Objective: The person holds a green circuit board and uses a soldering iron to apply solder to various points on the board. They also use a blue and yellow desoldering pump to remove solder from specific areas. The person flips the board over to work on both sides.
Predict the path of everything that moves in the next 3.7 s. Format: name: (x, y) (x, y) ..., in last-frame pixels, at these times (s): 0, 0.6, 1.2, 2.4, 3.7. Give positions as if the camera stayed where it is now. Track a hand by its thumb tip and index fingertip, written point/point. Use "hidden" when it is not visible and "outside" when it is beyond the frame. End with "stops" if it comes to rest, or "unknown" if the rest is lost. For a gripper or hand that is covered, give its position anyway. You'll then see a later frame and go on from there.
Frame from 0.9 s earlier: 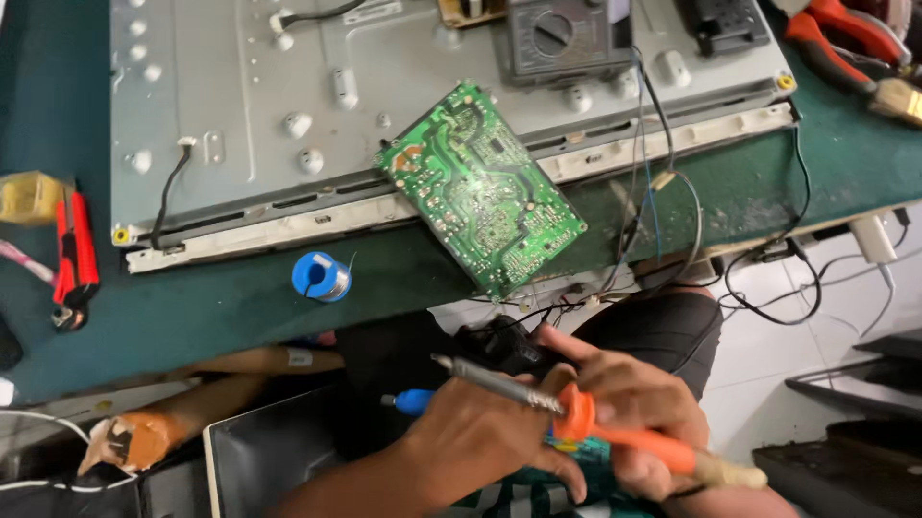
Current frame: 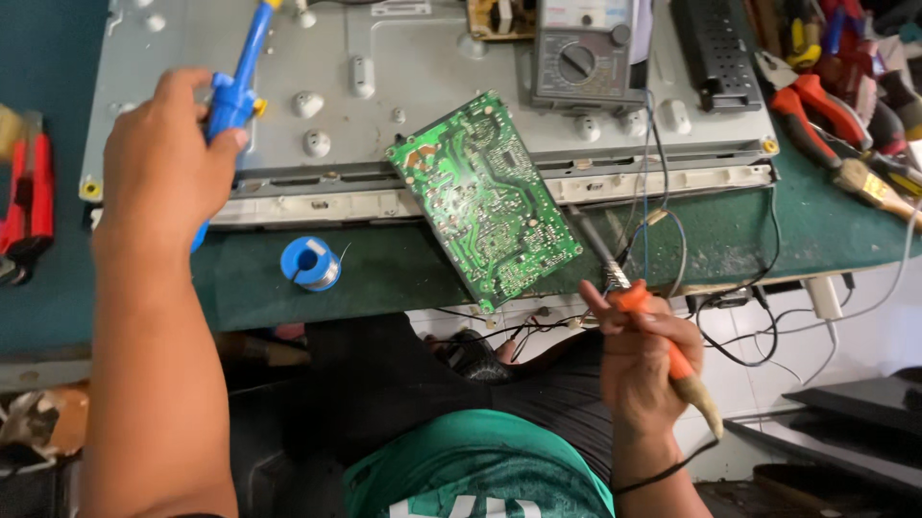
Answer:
orange soldering iron: (634, 304) (619, 282) (682, 284) (669, 301) (655, 267)
blue and yellow desoldering pump: (230, 104) (250, 113) stops
green circuit board: (486, 201) (486, 201) (493, 207) (505, 309) (484, 237)
left hand: (237, 134)/(199, 74) (346, 146)/(337, 104) (392, 185)/(398, 126) (418, 331)/(423, 332) (439, 294)/(389, 230)
right hand: (654, 347)/(644, 326) (641, 313)/(623, 304) (737, 338)/(695, 306) (621, 334)/(677, 331) (595, 304)/(653, 291)

